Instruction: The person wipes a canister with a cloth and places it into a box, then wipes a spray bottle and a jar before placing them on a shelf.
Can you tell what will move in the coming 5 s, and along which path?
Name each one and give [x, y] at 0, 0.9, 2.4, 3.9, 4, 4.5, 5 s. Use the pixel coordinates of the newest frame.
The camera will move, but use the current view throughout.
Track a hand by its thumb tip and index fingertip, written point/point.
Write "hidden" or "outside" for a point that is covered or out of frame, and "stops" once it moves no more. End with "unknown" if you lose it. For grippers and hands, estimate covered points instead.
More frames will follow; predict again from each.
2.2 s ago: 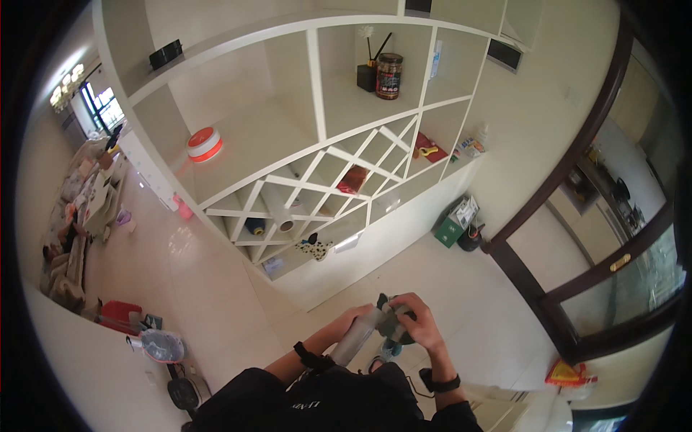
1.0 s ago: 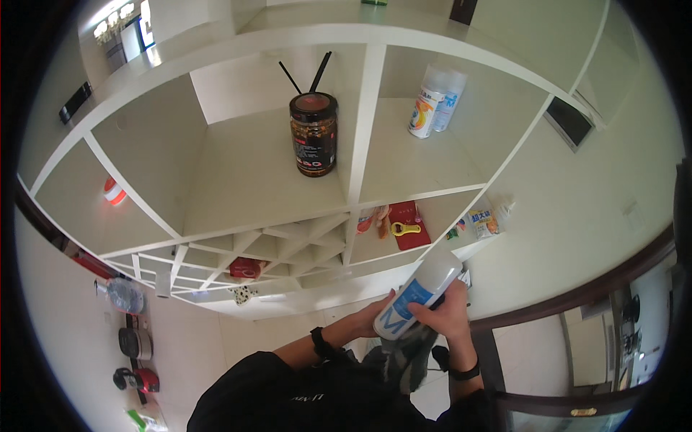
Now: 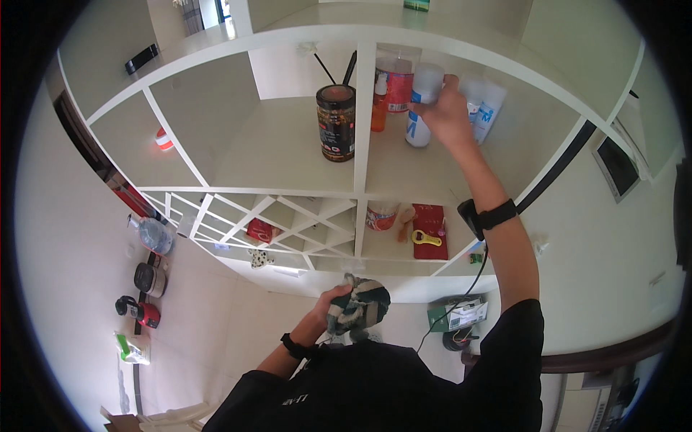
green and white striped cloth: [359, 307] [346, 295] outside outside outside outside outside
left hand: [345, 284]/[364, 287] [332, 273]/[353, 277] outside outside outside outside outside
right hand: [412, 104]/[443, 81] [389, 237]/[411, 198] outside outside outside outside outside

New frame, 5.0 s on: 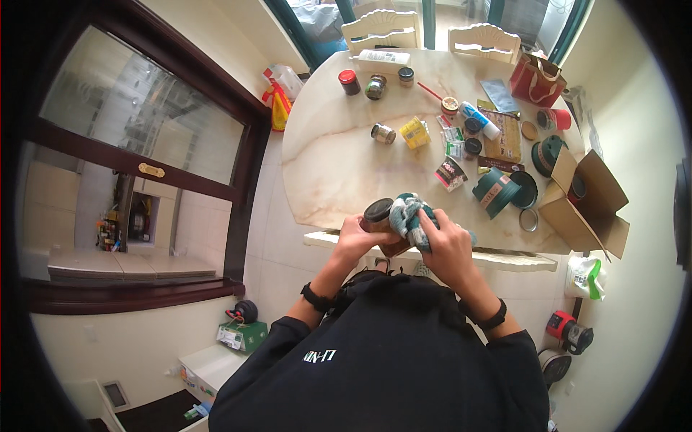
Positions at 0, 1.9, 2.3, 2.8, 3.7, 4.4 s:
green and white striped cloth: [412, 220] [414, 192] [401, 192] [402, 204] [388, 219] [388, 213]
red-labeled glass jar with black lid: [385, 225] [356, 185] [356, 173] [350, 185] [353, 191] [337, 204]
left hand: [393, 236]/[393, 220] [370, 193]/[371, 169] [378, 192]/[384, 170] [370, 206]/[376, 180] [367, 213]/[377, 185] [347, 214]/[367, 190]
right hand: [427, 239]/[420, 210] [408, 207]/[411, 186] [407, 213]/[408, 183] [410, 224]/[408, 198] [396, 238]/[394, 212] [394, 241]/[392, 210]

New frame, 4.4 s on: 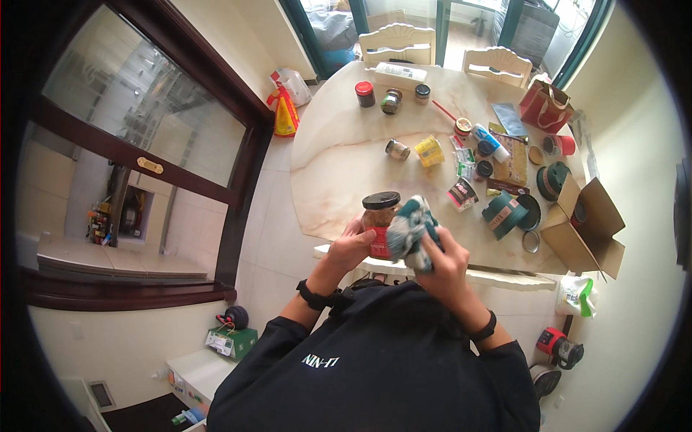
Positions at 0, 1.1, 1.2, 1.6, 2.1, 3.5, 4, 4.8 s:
green and white striped cloth: [412, 232] [392, 249] [411, 230] [425, 245] [421, 237] [432, 239] [412, 242] [442, 229]
red-labeled glass jar with black lid: [381, 225] [369, 220] [375, 227] [387, 235] [386, 222] [393, 216] [379, 205] [401, 216]
left hand: [373, 232]/[390, 207] [356, 229]/[379, 206] [361, 230]/[383, 206] [379, 250]/[392, 210] [398, 255]/[400, 212] [398, 239]/[405, 201] [394, 223]/[385, 186] [417, 238]/[407, 197]
right hand: [416, 260]/[418, 230] [407, 270]/[400, 240] [413, 256]/[413, 225] [417, 265]/[430, 234] [425, 256]/[434, 229] [431, 252]/[433, 233] [414, 249]/[411, 233] [438, 224]/[433, 219]

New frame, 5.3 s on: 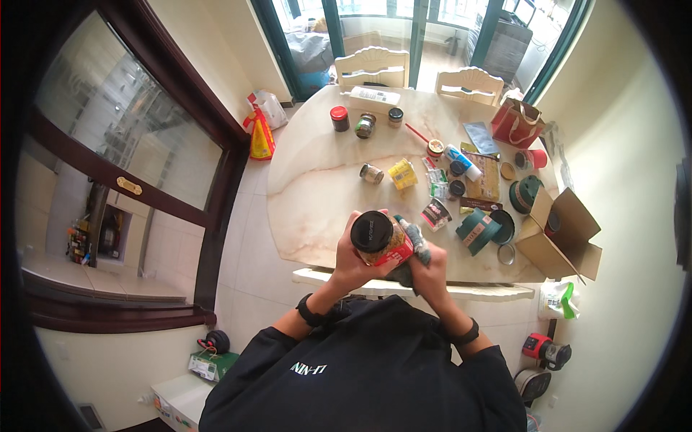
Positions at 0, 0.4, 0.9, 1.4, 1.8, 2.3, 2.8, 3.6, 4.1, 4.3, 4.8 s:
green and white striped cloth: [412, 251] [387, 281] [407, 271] [419, 265] [417, 266] [413, 271] [433, 259] [405, 261] [402, 270] [396, 276] [384, 269]
red-labeled glass jar with black lid: [381, 241] [381, 234] [383, 242] [386, 253] [379, 246] [384, 242] [396, 248] [370, 251] [371, 257] [363, 255] [353, 250]
left hand: [396, 256]/[383, 220] [397, 257]/[385, 221] [395, 262]/[387, 223] [394, 278]/[393, 233] [378, 275]/[380, 227] [390, 269]/[376, 226] [401, 274]/[397, 228] [369, 265]/[380, 237] [376, 277]/[373, 240] [373, 275]/[367, 239] [362, 274]/[358, 239]
right hand: [401, 259]/[400, 251] [392, 270]/[391, 263] [407, 266]/[404, 259] [416, 261]/[414, 260] [411, 274]/[413, 261] [409, 280]/[414, 256] [425, 261]/[432, 238] [401, 273]/[405, 246] [396, 276]/[400, 250] [394, 283]/[396, 257] [384, 274]/[385, 250]

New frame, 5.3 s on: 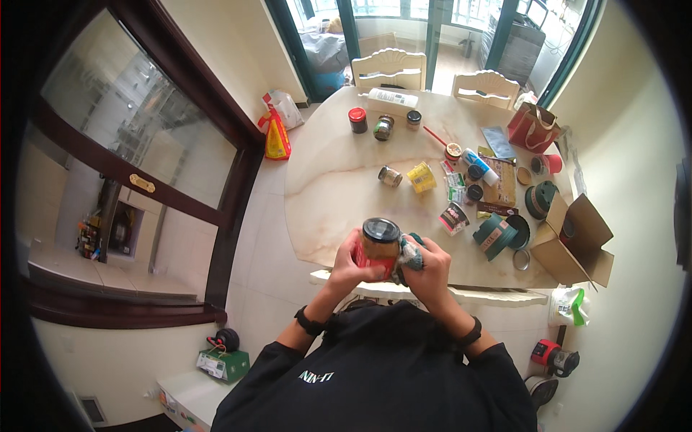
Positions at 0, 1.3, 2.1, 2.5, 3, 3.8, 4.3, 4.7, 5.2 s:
green and white striped cloth: [409, 256] [426, 286] [428, 416] outside outside outside outside outside outside
red-labeled glass jar with black lid: [377, 248] [398, 271] [462, 382] outside outside hidden hidden hidden hidden
left hand: [381, 265]/[379, 232] [380, 271]/[417, 269] [460, 380]/[478, 377] outside outside unknown
right hand: [402, 261]/[404, 238] [418, 281]/[427, 268] [424, 418]/[438, 416] outside outside outside outside outside outside

